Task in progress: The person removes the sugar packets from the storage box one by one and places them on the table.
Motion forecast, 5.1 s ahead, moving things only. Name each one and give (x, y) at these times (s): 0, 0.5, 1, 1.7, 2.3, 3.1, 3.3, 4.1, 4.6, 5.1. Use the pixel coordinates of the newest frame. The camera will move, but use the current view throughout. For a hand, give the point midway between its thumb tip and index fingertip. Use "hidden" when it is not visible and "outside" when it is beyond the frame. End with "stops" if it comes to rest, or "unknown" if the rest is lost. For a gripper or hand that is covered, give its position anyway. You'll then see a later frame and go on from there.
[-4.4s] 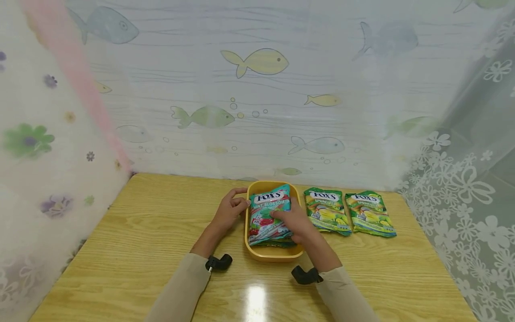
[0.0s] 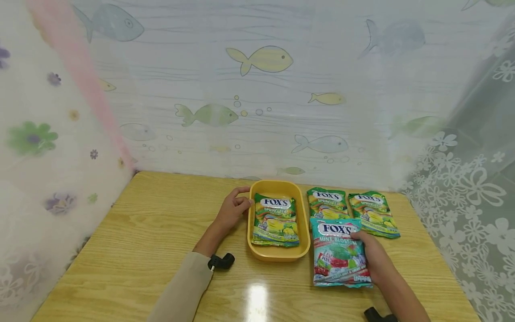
teal Fox's Mint Blossom candy packet: (340, 253) (341, 261) (342, 264) stops
right hand: (344, 230) (345, 240) (346, 244) (364, 242) (344, 228) (318, 212) (313, 210) (293, 203) (281, 205) (274, 204)

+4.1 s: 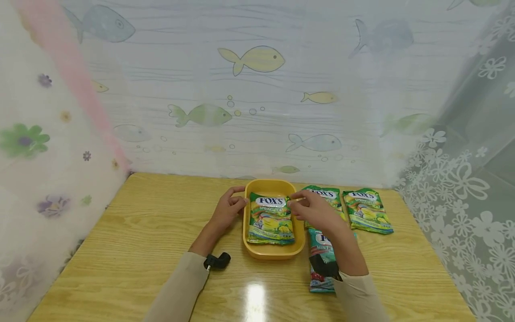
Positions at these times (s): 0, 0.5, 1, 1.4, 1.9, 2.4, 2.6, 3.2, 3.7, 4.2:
right hand: (287, 201) (276, 203) (269, 203) (272, 200) (275, 197) (279, 195) (281, 197) unknown

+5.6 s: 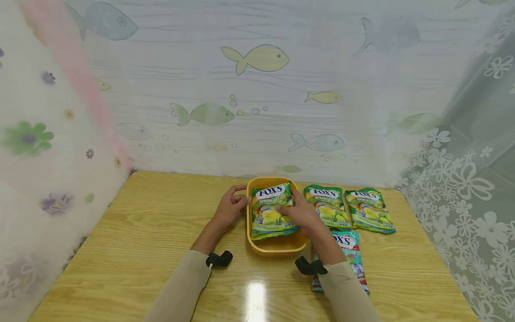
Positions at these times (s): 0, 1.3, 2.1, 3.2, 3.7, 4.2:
green Fox's Spring Tea candy packet: (274, 210) (292, 210) (312, 220) (342, 237) (360, 242) (375, 247)
right hand: (282, 196) (305, 198) (325, 208) (358, 210) (374, 215) (382, 219)

